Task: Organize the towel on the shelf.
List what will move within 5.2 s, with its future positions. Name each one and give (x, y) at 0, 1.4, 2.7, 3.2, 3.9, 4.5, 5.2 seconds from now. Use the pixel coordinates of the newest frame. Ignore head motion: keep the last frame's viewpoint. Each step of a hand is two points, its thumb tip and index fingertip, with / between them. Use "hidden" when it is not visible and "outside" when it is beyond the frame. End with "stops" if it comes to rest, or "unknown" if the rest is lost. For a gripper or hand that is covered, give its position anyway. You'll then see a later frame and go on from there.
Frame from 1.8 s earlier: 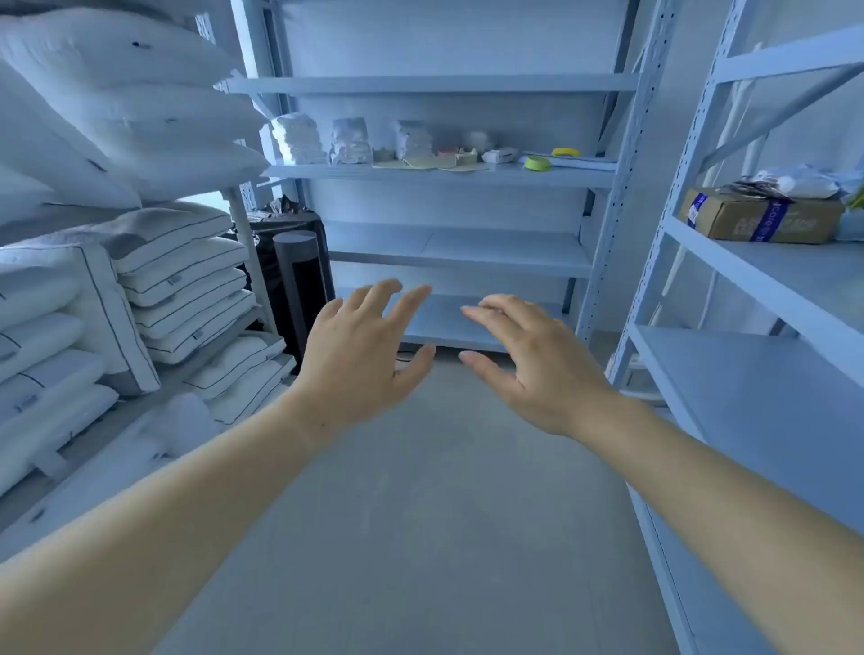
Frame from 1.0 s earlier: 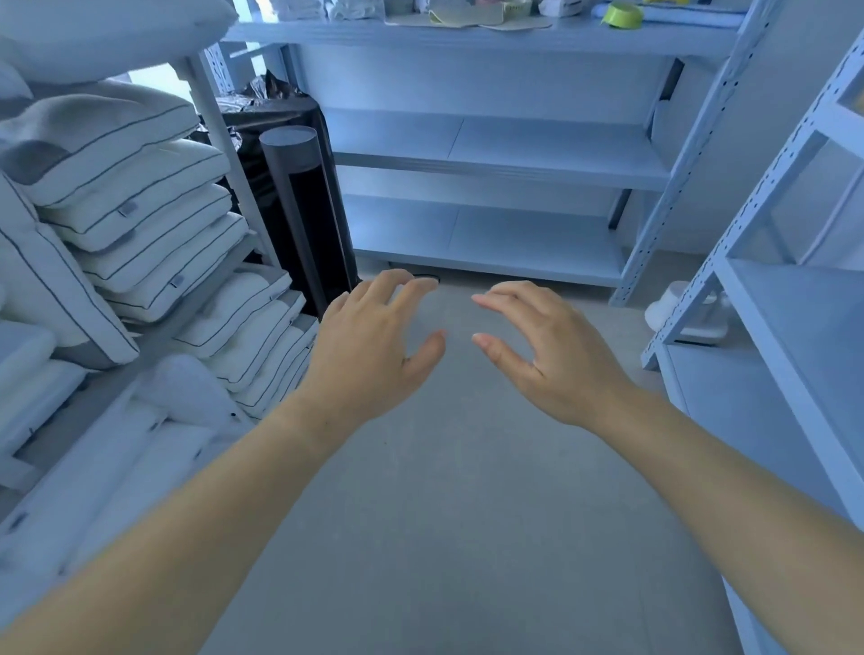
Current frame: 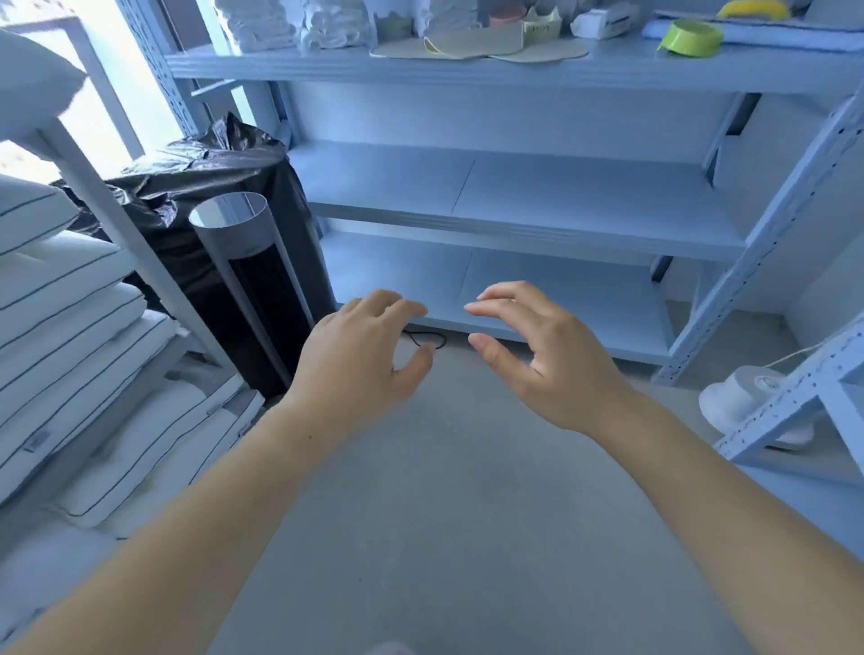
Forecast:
tall stack of white towels: (255, 24) (255, 24) (255, 24) (255, 24) (245, 3) (239, 2) (228, 4)
left hand: (429, 345)/(422, 313) (399, 79)/(396, 70) (275, 23)/(276, 20) (257, 23)/(254, 11) (246, 38)/(249, 15) (238, 33)/(244, 20) (213, 29)/(222, 19)
right hand: (478, 332)/(466, 310) (409, 74)/(405, 70) (277, 14)/(276, 17) (268, 20)/(265, 12) (273, 24)/(260, 8) (266, 28)/(257, 15) (250, 31)/(240, 13)

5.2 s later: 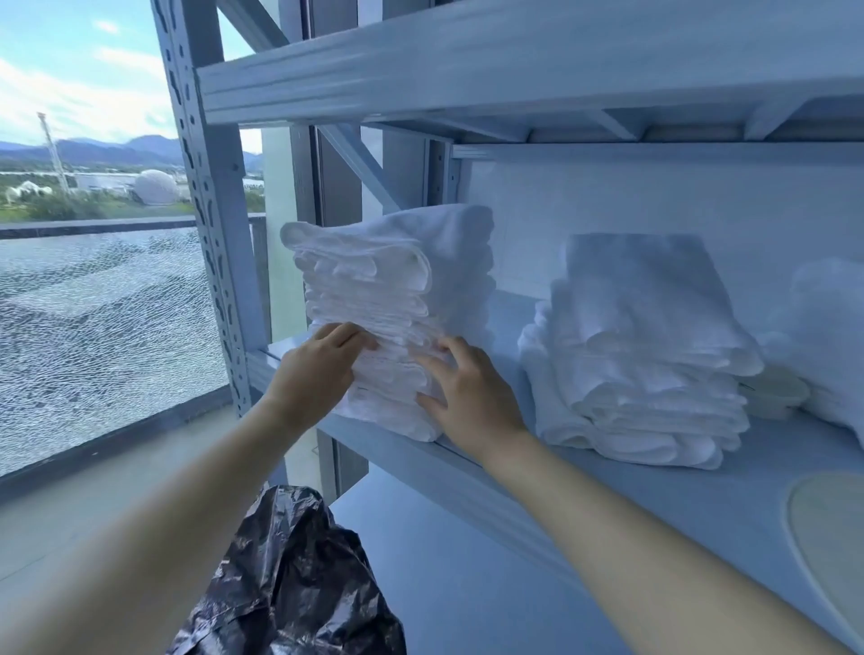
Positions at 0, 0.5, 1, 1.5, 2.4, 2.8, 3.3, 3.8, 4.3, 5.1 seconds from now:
tall stack of white towels: (394, 313) (378, 317) stops
stack of thick white towels: (641, 348) (641, 348) (641, 348) (641, 348) (625, 351) (627, 361) (622, 361) (593, 360) stops
stack of small white towels: (826, 338) (826, 338) (826, 338) (826, 338) (826, 338) (826, 338) (826, 338) (826, 338) (826, 338) outside
left hand: (337, 366)/(369, 345) (338, 389)/(360, 351) (471, 366)/(484, 333) (623, 395)/(647, 313) (553, 374)/(621, 357) (558, 389)/(630, 322) (549, 377)/(627, 319) (765, 414)/outside outside outside
right hand: (420, 391)/(412, 348) (405, 402)/(403, 357) (516, 365)/(517, 322) (657, 395)/(666, 327) (686, 430)/(643, 369) (669, 453)/(668, 363) (648, 446)/(649, 362) outside outside outside

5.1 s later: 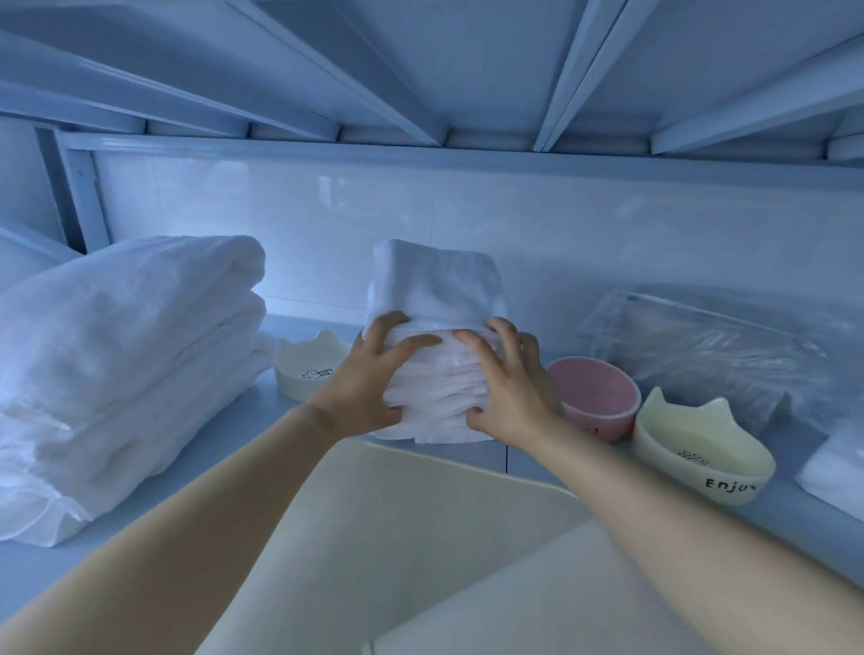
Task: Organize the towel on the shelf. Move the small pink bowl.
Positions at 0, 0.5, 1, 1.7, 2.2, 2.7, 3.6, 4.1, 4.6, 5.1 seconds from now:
small pink bowl: (593, 396) (593, 396) (593, 396) (593, 396) (593, 396) (593, 396) (585, 396) (585, 396) (579, 408) (582, 410)
left hand: (397, 406)/(430, 338) (387, 393)/(420, 320) (382, 399)/(416, 337) (334, 403)/(351, 365) (328, 405)/(341, 381) (357, 369)/(357, 322) (524, 446)/(551, 420) (512, 448)/(535, 431) (511, 450)/(537, 437) (510, 448)/(538, 429)
right hand: (472, 412)/(460, 333) (461, 407)/(451, 324) (475, 403)/(459, 328) (421, 440)/(405, 403) (432, 440)/(415, 404) (472, 408)/(457, 383) (580, 436)/(574, 394) (568, 435)/(566, 394) (545, 448)/(569, 400) (553, 445)/(569, 396)

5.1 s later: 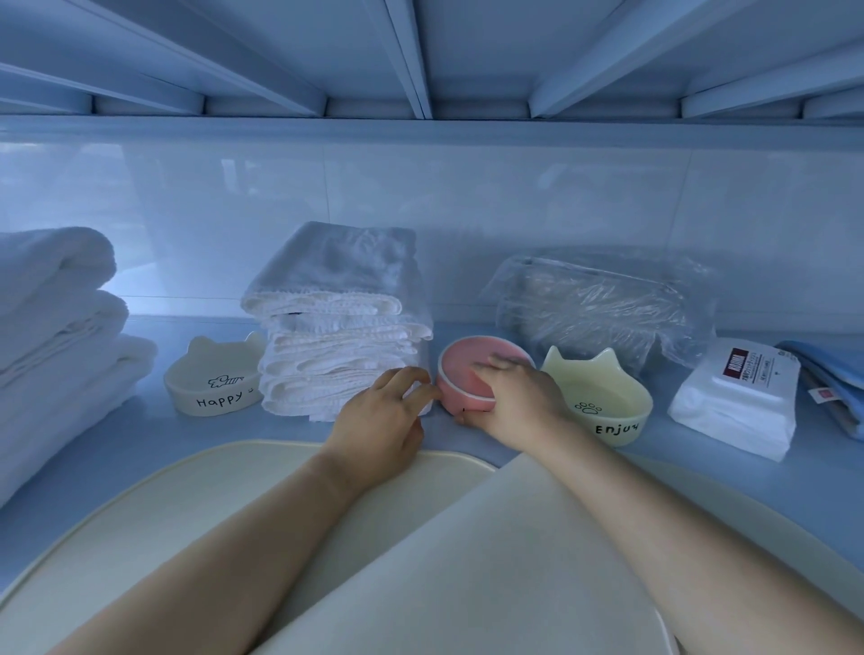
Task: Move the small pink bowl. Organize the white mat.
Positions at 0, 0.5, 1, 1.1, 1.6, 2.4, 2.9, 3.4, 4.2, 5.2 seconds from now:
small pink bowl: (483, 375) (496, 382) (502, 374) (503, 373) (509, 359) (494, 380) stops
white oval mat: (493, 574) (493, 574) (493, 574) (493, 574) (493, 574) (493, 574) (493, 574) (503, 640) (508, 615) (396, 584)
left hand: (409, 424)/(436, 401) (444, 390)/(476, 359) (469, 368)/(473, 352) (485, 361)/(477, 362) (512, 379)/(503, 308) (495, 409)/(540, 381) (499, 438)/(507, 414) outside/(473, 623) outside (193, 568)/(226, 455)
right hand: (455, 414)/(470, 364) (474, 423)/(481, 371) (488, 408)/(496, 384) (488, 409)/(496, 389) (524, 398)/(541, 340) (533, 394)/(523, 379) (534, 420)/(531, 396) (540, 559)/(539, 520) outside outside/(441, 633)

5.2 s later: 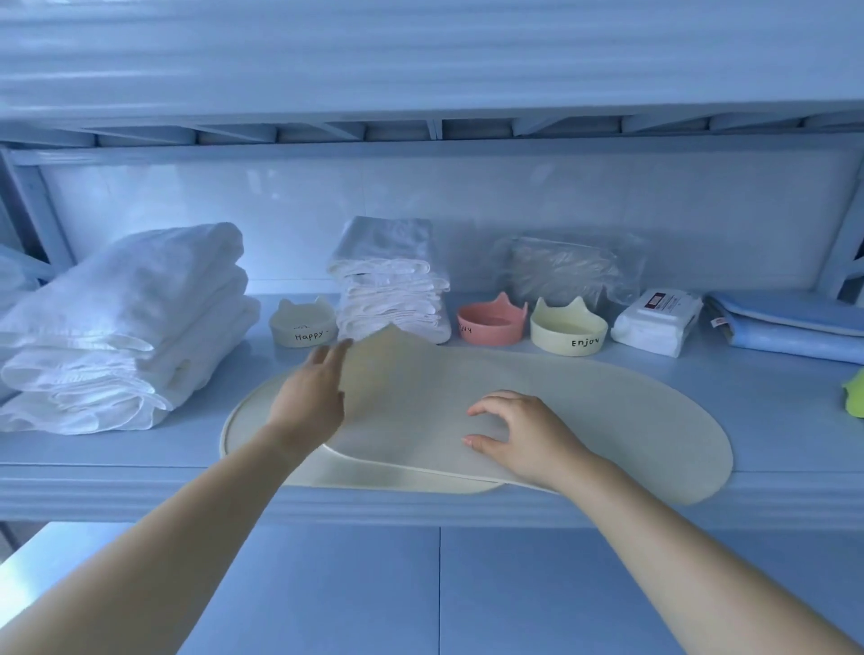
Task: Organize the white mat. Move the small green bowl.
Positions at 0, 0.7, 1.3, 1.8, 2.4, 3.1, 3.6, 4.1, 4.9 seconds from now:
white oval mat: (439, 409) (429, 403) (395, 422) (396, 418) (411, 412) (507, 424) hidden hidden hidden
small green bowl: (855, 393) (855, 393) (855, 393) (855, 393) (855, 393) (855, 393) outside outside outside
left hand: (336, 392)/(346, 338) (332, 431)/(350, 424) (364, 484)/(379, 438) (389, 483)/(410, 449) (479, 462)/(493, 440) (826, 475)/(829, 453) outside outside outside
right hand: (463, 437)/(465, 413) (457, 466)/(457, 463) (439, 493)/(445, 461) (447, 491)/(450, 459) (544, 476)/(546, 469) outside outside outside outside

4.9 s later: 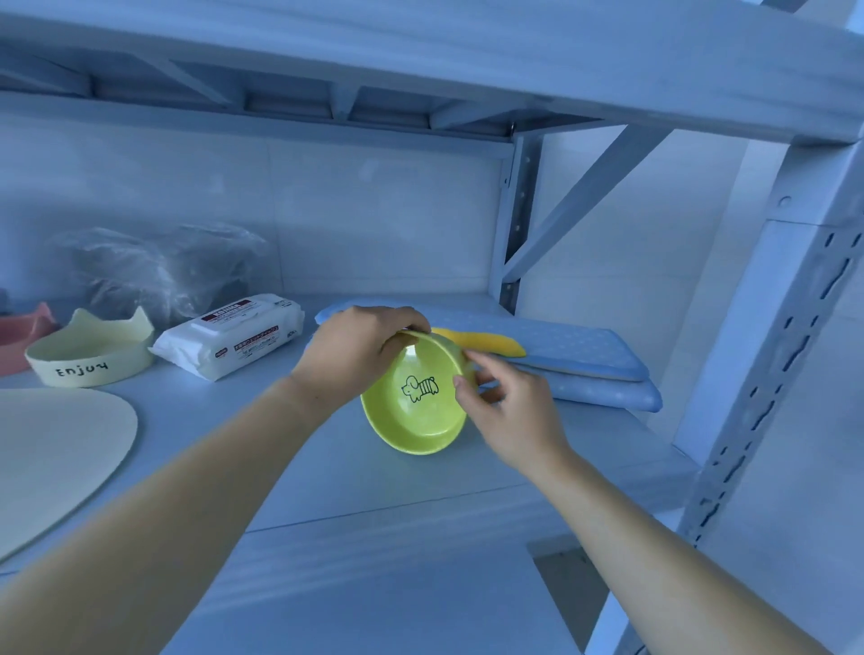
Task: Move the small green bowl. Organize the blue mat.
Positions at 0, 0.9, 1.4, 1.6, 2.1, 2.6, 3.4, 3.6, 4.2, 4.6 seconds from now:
small green bowl: (416, 392) (424, 430) stops
folded blue dotted mat: (506, 354) (506, 354) (506, 354) (480, 351) (489, 361) (499, 368) (520, 369) (521, 369) (506, 376) (508, 379)
yellow banana-shaped toy: (479, 342) (479, 342) (479, 342) (482, 346) (479, 354) (478, 341) (512, 341) (555, 360) stops
left hand: (404, 331)/(425, 328) (408, 375)/(431, 376) (437, 354)/(453, 313) (452, 371)/(469, 329) (444, 381)/(462, 345) (515, 369)/(512, 367) (481, 384)/(523, 362) (528, 403)/(552, 379) (544, 428)/(533, 410) (574, 478)/(559, 418)
right hand: (455, 379)/(455, 358) (465, 395)/(499, 422) (521, 384)/(527, 348) (534, 389)/(544, 350) (535, 408)/(539, 395) (543, 396)/(555, 376) (554, 411)/(550, 390) (607, 408)/(577, 395) (577, 421)/(571, 416) (578, 430)/(568, 425)

